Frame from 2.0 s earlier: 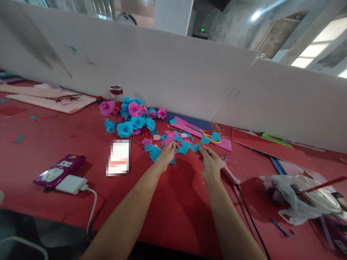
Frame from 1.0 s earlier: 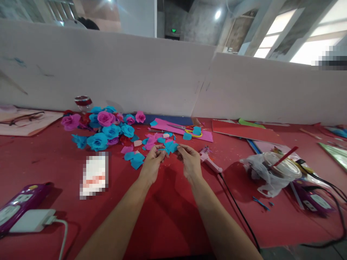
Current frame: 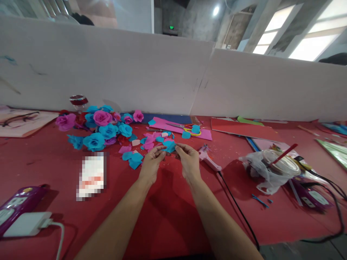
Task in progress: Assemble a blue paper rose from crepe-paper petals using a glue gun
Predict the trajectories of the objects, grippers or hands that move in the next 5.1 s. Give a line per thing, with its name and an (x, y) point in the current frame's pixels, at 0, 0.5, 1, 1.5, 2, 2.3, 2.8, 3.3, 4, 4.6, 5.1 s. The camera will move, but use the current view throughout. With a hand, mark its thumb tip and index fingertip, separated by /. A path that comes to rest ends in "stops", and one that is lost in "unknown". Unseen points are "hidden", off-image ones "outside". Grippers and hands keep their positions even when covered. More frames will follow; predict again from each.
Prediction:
left hand: (168, 152)/(167, 148) (169, 152)/(168, 150) (166, 150)/(165, 148) (164, 149)/(161, 149) (160, 147)/(160, 147) (162, 148)/(160, 147) (162, 148)/(159, 147) (161, 148)/(164, 151) (164, 148)/(164, 151) (168, 150)/(168, 153) (169, 151)/(169, 154)
right hand: (176, 146)/(175, 145) (177, 146)/(176, 145) (176, 149)/(174, 145) (163, 157)/(159, 153) (166, 156)/(160, 154) (164, 156)/(159, 156) (161, 158)/(158, 158) (159, 158)/(156, 159) (170, 149)/(168, 149) stops

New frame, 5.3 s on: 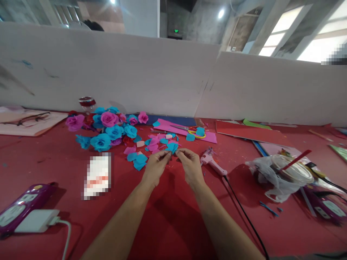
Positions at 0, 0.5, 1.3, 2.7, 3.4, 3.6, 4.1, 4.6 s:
left hand: (173, 153)/(174, 156) (174, 155)/(177, 153) (168, 153)/(170, 149) (176, 157)/(178, 156) (178, 159)/(181, 157) (176, 158)/(179, 156) (166, 151)/(169, 148) (171, 152)/(174, 150)
right hand: (177, 152)/(174, 153) (178, 152)/(176, 153) (171, 160)/(167, 149) (176, 151)/(171, 149) (176, 150)/(170, 151) (173, 152)/(173, 149) (175, 151)/(170, 155) (174, 150)/(175, 159)

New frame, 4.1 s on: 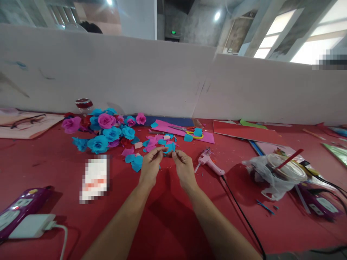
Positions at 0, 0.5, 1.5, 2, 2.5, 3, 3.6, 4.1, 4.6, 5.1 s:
blue crepe-paper petal for the rose core: (170, 149) (172, 147) (139, 138) (158, 147) (155, 149) (158, 149) (122, 144) (131, 145) (129, 145) (126, 146)
left hand: (164, 152)/(167, 149) (169, 153)/(172, 151) (144, 143)/(145, 139) (169, 162)/(173, 153) (171, 161)/(174, 154) (164, 148)/(169, 153) (128, 144)/(135, 147) (138, 145)/(139, 145) (146, 149)/(145, 145) (142, 150)/(142, 146)
right hand: (173, 152)/(168, 156) (172, 152)/(173, 161) (178, 149)/(176, 157) (168, 157)/(171, 145) (171, 154)/(171, 151) (179, 147)/(172, 150) (175, 155)/(171, 153) (160, 144)/(153, 142) (161, 146)/(157, 145) (158, 143)/(153, 142)

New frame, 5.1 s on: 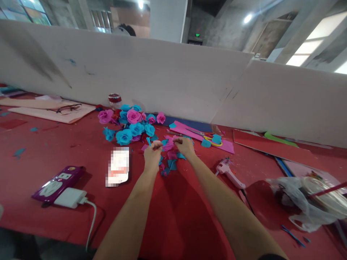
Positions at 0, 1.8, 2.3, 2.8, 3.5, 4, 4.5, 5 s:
blue crepe-paper petal for the rose core: (149, 142) hidden (148, 141) (148, 140) (146, 142) (145, 144) (151, 142) (165, 146)
pink crepe-paper petal: hidden hidden hidden hidden hidden (180, 135) (174, 142) (179, 146)
right hand: (177, 144)/(172, 142) (172, 145)/(168, 144) (173, 144)/(171, 143) (176, 140)/(174, 140) (175, 138)/(174, 133) (180, 135)/(178, 132) (174, 140)/(174, 143) (182, 143)/(180, 146)

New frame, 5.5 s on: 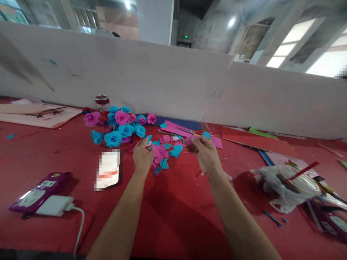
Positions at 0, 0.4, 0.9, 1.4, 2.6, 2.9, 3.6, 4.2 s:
blue crepe-paper petal for the rose core: (149, 139) (144, 142) (139, 139) (162, 146) (180, 149) (180, 150) (171, 155) (166, 159)
pink crepe-paper petal: (190, 141) (186, 153) (185, 154) (177, 155) (190, 150) (188, 149) (179, 164) (179, 164)
pink glue gun: (218, 167) (218, 167) (218, 167) (218, 167) (218, 167) (218, 167) (214, 165) (212, 171)
left hand: (153, 147)/(150, 138) (144, 148)/(142, 138) (145, 138)/(147, 140) (175, 152)/(174, 152) (185, 157)/(184, 158) (182, 154)/(179, 152) unknown
right hand: (194, 137)/(192, 140) (183, 155)/(182, 154) (182, 155)/(181, 156) (177, 160)/(179, 156) (189, 151)/(188, 151) (188, 152)/(186, 151) (219, 171)/(219, 161) (208, 177)/(207, 180)

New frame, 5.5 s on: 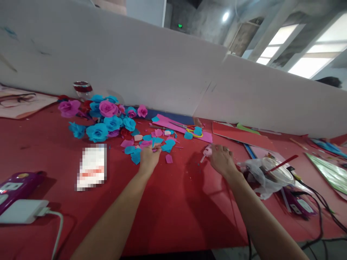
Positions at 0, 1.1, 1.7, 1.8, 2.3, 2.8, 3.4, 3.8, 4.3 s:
blue crepe-paper petal for the rose core: (153, 144) (150, 143) (152, 141) (152, 141) (150, 141) (150, 141) (155, 141) (156, 142) (159, 139)
left hand: (160, 149)/(162, 146) (166, 149)/(162, 148) (167, 149)/(163, 149) (167, 148)/(163, 148) (165, 148)/(161, 148) (167, 149)/(163, 148) (168, 150)/(165, 151) (167, 148)/(163, 149) (167, 145)/(166, 148)
right hand: (210, 154)/(207, 148) (166, 149)/(167, 149) (169, 152)/(170, 147) (169, 152)/(170, 146) (169, 151)/(169, 150) (171, 149)/(171, 148) (170, 151)/(170, 146) (172, 148)/(171, 147) (174, 146)/(174, 146)

